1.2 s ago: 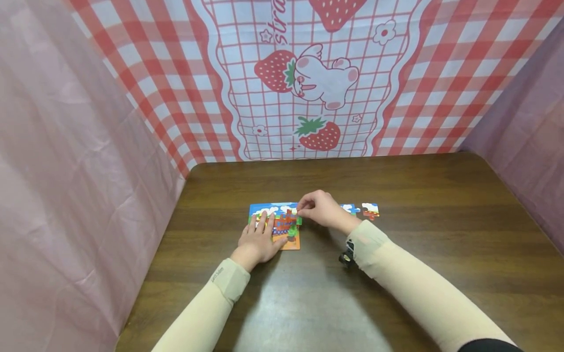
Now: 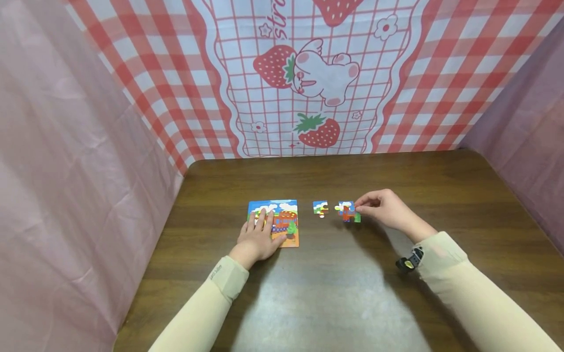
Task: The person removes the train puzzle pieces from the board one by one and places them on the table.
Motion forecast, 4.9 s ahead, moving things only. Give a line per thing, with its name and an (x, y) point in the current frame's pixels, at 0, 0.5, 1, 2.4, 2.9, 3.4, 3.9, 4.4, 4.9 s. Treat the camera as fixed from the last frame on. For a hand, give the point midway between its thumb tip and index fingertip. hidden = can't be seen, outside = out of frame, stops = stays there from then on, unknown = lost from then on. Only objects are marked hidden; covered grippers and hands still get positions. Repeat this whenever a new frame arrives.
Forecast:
red train-car puzzle piece with green edge: (350, 215) (371, 225) (373, 227) stops
right hand: (359, 209) (379, 217) (381, 220) (380, 229) (352, 221) (306, 226) (281, 220) (277, 219) (276, 218)

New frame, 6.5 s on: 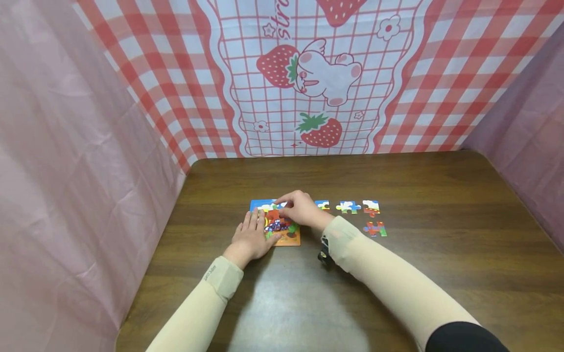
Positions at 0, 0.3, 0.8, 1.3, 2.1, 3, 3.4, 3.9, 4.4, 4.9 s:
red train-body puzzle piece with green and blue tabs: (274, 216) (281, 214) (300, 212) (324, 212) (349, 221) (351, 225) stops
right hand: (281, 208) (289, 207) (308, 204) (331, 204) (358, 217) (359, 220) (358, 222) (357, 222) (340, 218) (302, 218)

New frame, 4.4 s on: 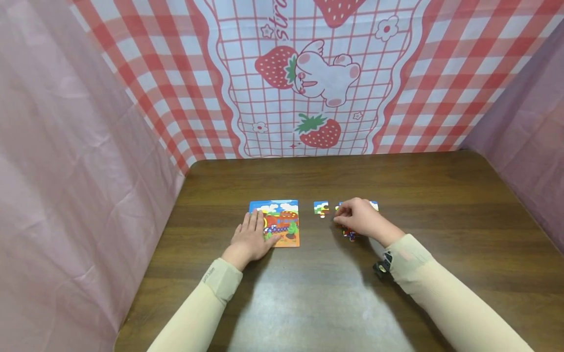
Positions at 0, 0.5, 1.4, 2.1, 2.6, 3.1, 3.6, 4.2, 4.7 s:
left hand: (275, 222) (271, 222) (266, 222) stops
right hand: (339, 219) (301, 219) (269, 220) (270, 223) (269, 223) (270, 220) stops

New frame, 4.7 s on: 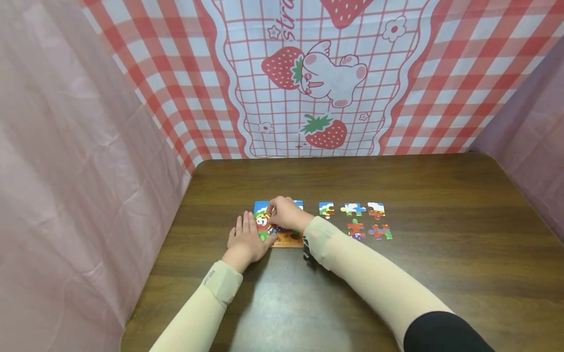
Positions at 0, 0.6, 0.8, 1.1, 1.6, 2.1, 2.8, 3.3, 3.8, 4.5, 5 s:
train-face puzzle piece: (263, 221) (262, 221) (262, 221) (261, 221) (262, 220) (263, 220) (262, 213) (278, 203) (307, 204) (328, 225) (331, 227)
right hand: (273, 218) (273, 219) (273, 219) (272, 220) (274, 218) (273, 218) (273, 212) (289, 202) (318, 203) (338, 222) (342, 224)

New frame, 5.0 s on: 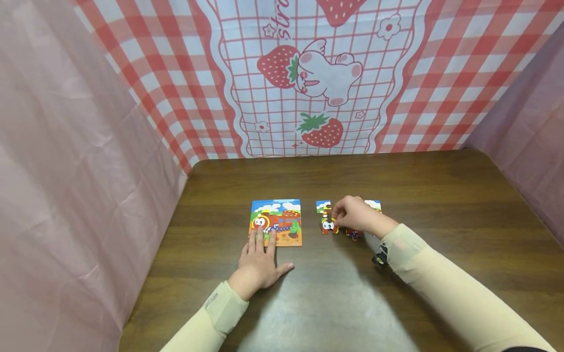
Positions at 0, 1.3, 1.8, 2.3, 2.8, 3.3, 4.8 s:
right hand: (339, 222) (339, 223) (334, 223) (296, 225) (289, 235) (289, 237) (293, 234)

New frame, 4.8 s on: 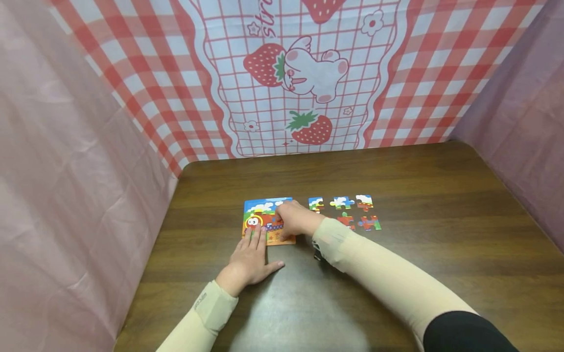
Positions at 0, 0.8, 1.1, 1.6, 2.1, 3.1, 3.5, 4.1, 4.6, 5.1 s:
orange corner puzzle piece with green bush: (286, 238) (286, 236) (285, 232) (307, 227) (345, 231) (380, 246) stops
right hand: (285, 232) (285, 227) (285, 228) (308, 222) (346, 225) (381, 239) (380, 239) (384, 246) (382, 243) (355, 227)

